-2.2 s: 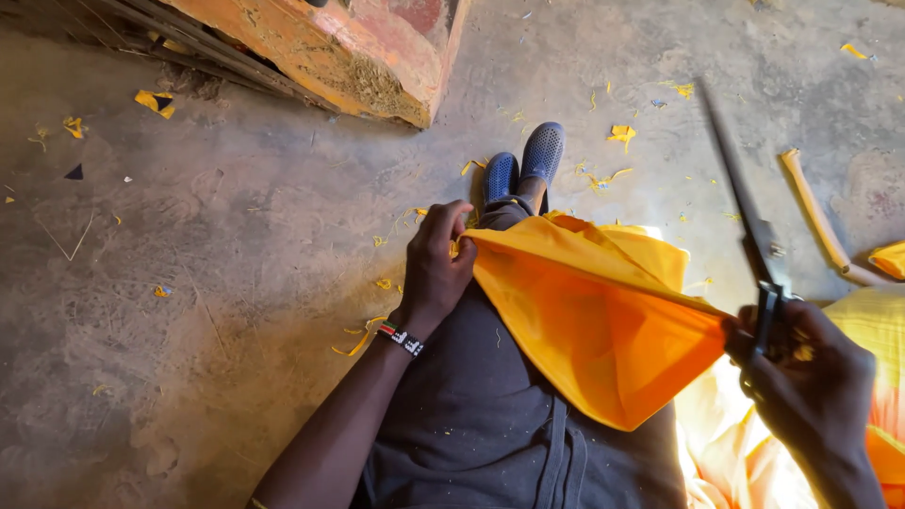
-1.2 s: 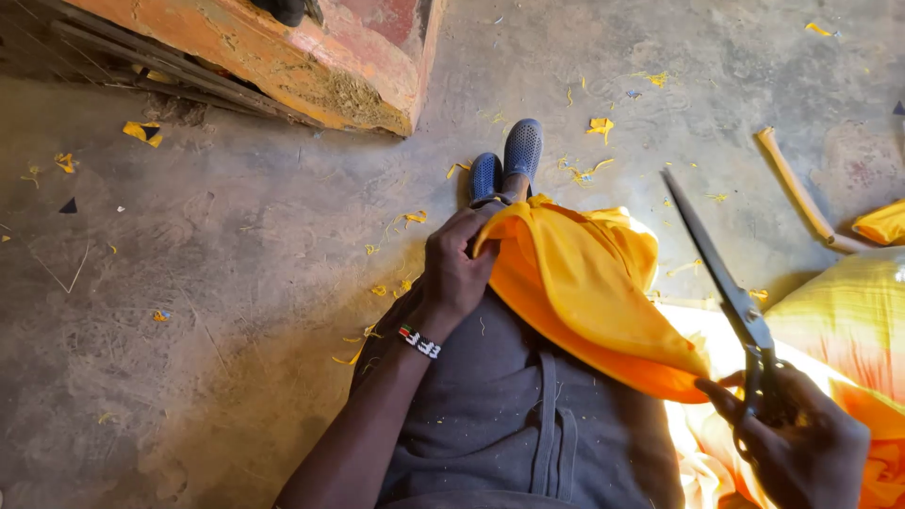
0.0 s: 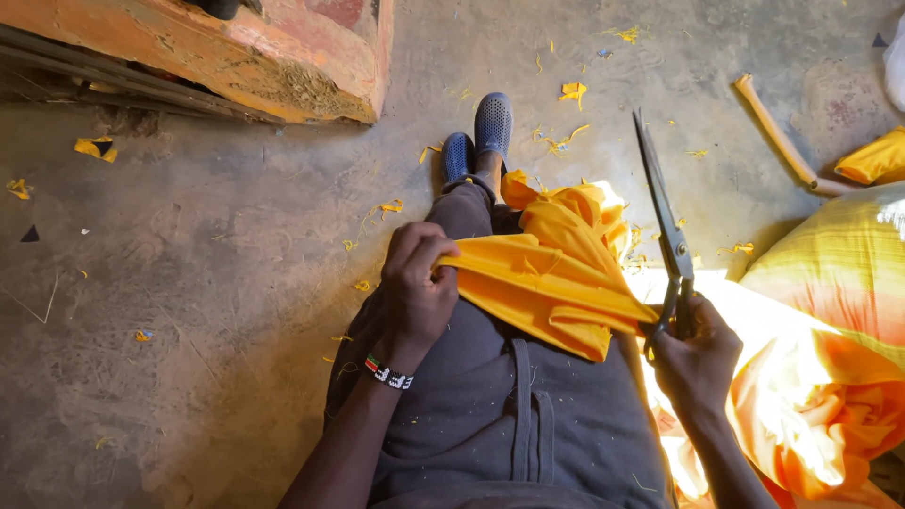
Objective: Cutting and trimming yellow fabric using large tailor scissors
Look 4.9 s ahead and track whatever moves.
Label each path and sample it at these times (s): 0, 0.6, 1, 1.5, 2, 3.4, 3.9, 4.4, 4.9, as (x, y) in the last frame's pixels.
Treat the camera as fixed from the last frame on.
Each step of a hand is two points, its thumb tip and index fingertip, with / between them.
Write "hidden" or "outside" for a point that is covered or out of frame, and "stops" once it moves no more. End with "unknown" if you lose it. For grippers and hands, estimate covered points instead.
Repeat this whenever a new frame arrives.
large tailor scissors: (672, 240) outside outside (555, 284) (587, 269) (567, 314) (574, 311) (557, 299) (556, 305)
yellow fabric garment: (554, 276) (673, 241) (701, 171) (485, 266) (476, 262) (481, 261) (480, 257) (478, 252) (478, 249)
left hand: (442, 257)/(456, 252) (493, 213)/(501, 200) outside (346, 257)/(349, 247) (492, 299)/(490, 276) (511, 306)/(494, 251) (512, 308)/(491, 247) (512, 313)/(488, 247) (503, 302)/(485, 257)
right hand: (642, 321)/(656, 308) (854, 257)/(886, 259) (824, 349)/(842, 374) (573, 376)/(575, 365) (591, 364)/(607, 361) (597, 414)/(650, 392) (602, 404)/(638, 397) (589, 393)/(635, 378) (581, 409)/(618, 375)

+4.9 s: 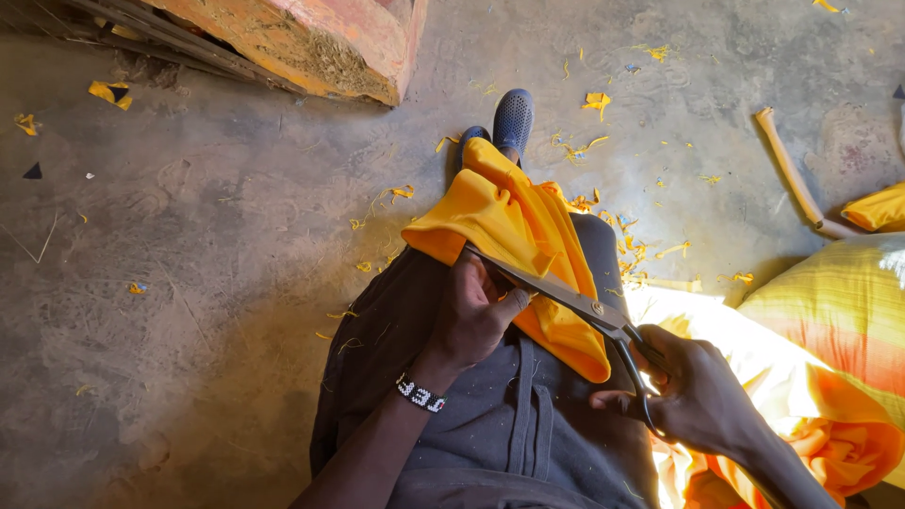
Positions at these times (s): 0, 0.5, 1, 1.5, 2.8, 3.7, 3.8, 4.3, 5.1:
large tailor scissors: (580, 304) (579, 294) (579, 282) (571, 287) (568, 284) (559, 286) (561, 288) (561, 290) (570, 298)
yellow fabric garment: (512, 238) (517, 235) (524, 236) (520, 232) (520, 232) (521, 232) (522, 232) (527, 237) (532, 241)
left hand: (531, 294)/(517, 247) (534, 295)/(511, 209) (529, 277)/(522, 218) (530, 275)/(513, 218) (515, 270)/(515, 231) (522, 283)/(496, 204) (521, 280)/(498, 204) (511, 283)/(501, 224) (506, 266)/(508, 237)
right hand: (594, 410)/(634, 381) (598, 402)/(644, 382) (606, 386)/(637, 368) (580, 393)/(634, 361) (586, 386)/(630, 372) (571, 390)/(618, 379) (581, 382)/(607, 375) (570, 401)/(627, 380) (585, 398)/(631, 391)

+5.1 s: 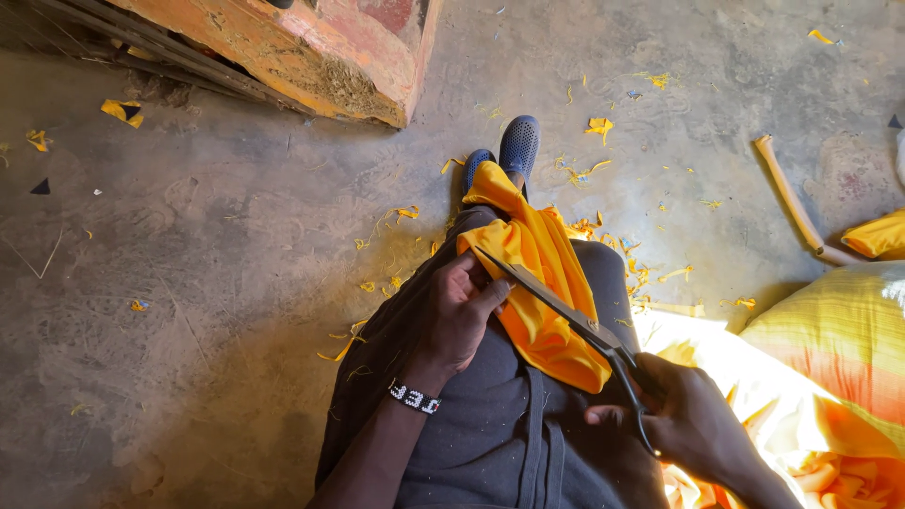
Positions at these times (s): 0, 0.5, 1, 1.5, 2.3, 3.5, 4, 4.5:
large tailor scissors: (573, 318) (563, 312) (597, 339) (583, 325) (588, 328) (665, 301) (824, 301) outside
yellow fabric garment: (534, 262) (534, 258) (540, 263) (538, 263) (542, 259) (589, 296) (678, 359) (713, 354)
left hand: (509, 287)/(511, 258) (527, 309)/(517, 254) (543, 314)/(538, 257) (552, 324)/(537, 248) (556, 324)/(547, 264) (621, 403)/(613, 312) (573, 283)/(581, 247) (530, 246)/(554, 258)
right hand: (588, 420)/(634, 413) (577, 417)/(617, 406) (601, 447)/(655, 437) (594, 429)/(601, 395) (601, 432)/(621, 412) (668, 384)/(629, 386) (773, 395)/(757, 399) (814, 454)/(835, 432)

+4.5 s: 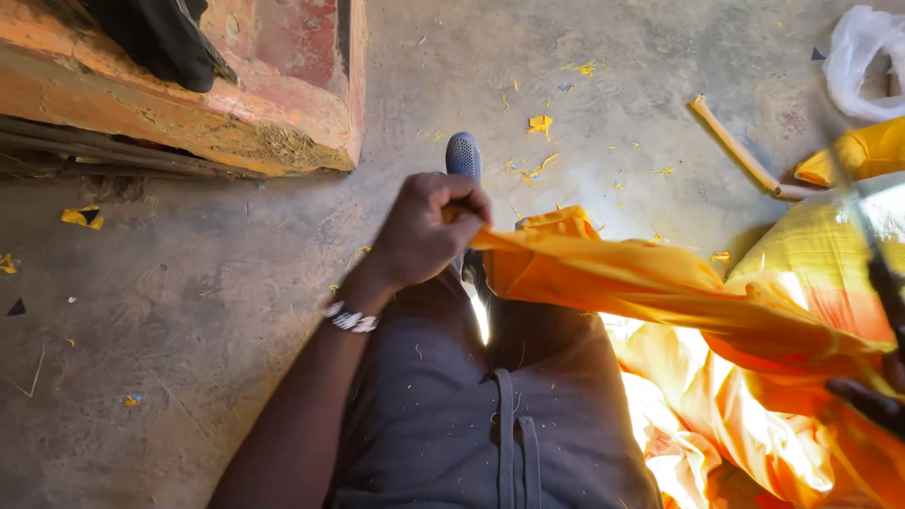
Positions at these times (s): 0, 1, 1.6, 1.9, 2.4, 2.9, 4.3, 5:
large tailor scissors: (870, 247) (460, 237) (448, 244) (442, 240) (438, 243) (466, 245) (485, 266) (522, 260)
yellow fabric garment: (665, 290) (493, 275) (496, 274) (493, 270) (486, 272) (471, 274) (476, 279) (482, 273)
left hand: (466, 226)/(489, 231) (390, 280)/(394, 289) (362, 278)/(359, 263) (400, 291)/(401, 290) (396, 294)/(391, 292) (383, 289)/(391, 290) (371, 295)/(369, 291) (389, 293)/(388, 292)
right hand: (793, 366)/(808, 341) (460, 317)/(477, 305) (454, 315)/(468, 308) (452, 316)/(469, 311) (451, 315)/(469, 309) (513, 311)/(527, 293) (555, 299)/(568, 274) (579, 312)/(602, 283)

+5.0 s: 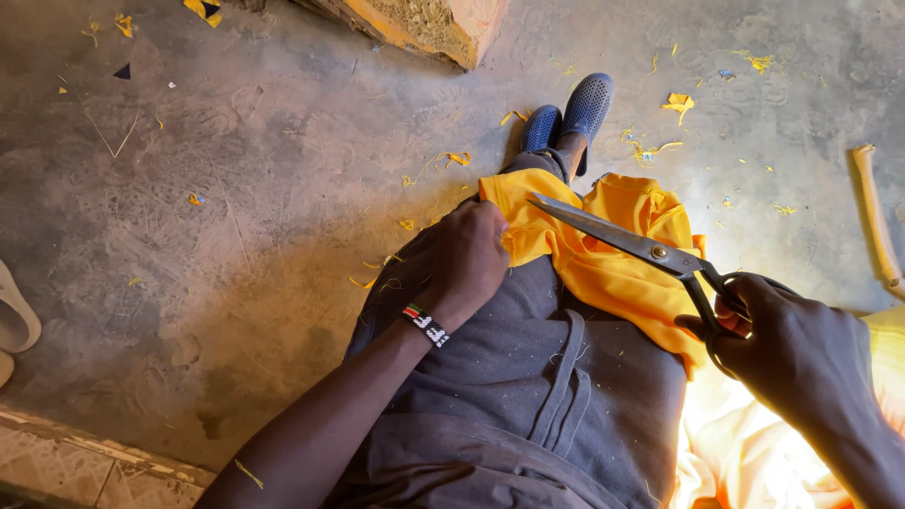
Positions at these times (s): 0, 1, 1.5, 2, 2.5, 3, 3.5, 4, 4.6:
large tailor scissors: (651, 252) (629, 258) (613, 249) (611, 259) (646, 292) (590, 275) (566, 271) (550, 265) (635, 286)
left hand: (499, 228)/(499, 227) (481, 222)/(488, 221) (482, 223)/(490, 223) (483, 227)/(492, 227) (496, 239)/(495, 236) (481, 251)/(485, 251) (476, 255)/(479, 255) (475, 258)/(480, 257) (485, 258)/(487, 251)
right hand: (693, 326)/(730, 308) (680, 327)/(721, 304) (673, 303)/(697, 291) (669, 308)/(694, 300) (685, 367)/(739, 361) (628, 316)/(672, 313) (624, 330)/(640, 294) (599, 319)/(629, 281) (669, 362)/(726, 354)

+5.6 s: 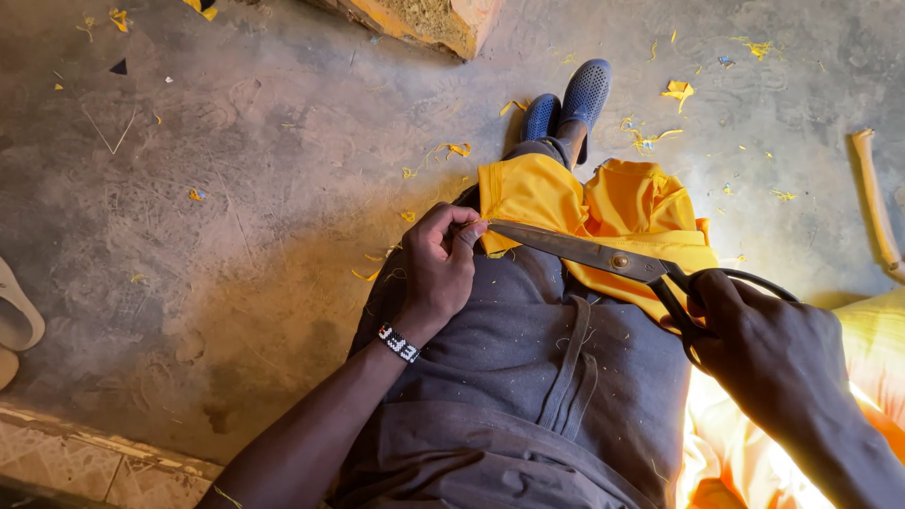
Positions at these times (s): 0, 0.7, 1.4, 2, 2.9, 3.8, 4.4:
large tailor scissors: (615, 260) (621, 239) (613, 235) (615, 232) (644, 263) (653, 233) (619, 165)
yellow fabric garment: (601, 229) (606, 224) (594, 217) (595, 214) (604, 225) (604, 228) (643, 233)
left hand: (477, 227)/(477, 226) (476, 213)/(467, 197) (510, 225)/(487, 203) (489, 226)/(487, 223) (483, 217)/(485, 212) (500, 234)/(477, 234) (571, 241)/(592, 236)
right hand: (681, 324)/(706, 313) (649, 302)/(679, 310) (631, 297)/(664, 306) (628, 295)/(666, 315) (693, 343)/(743, 334) (672, 325)/(717, 334) (561, 250)/(591, 253)

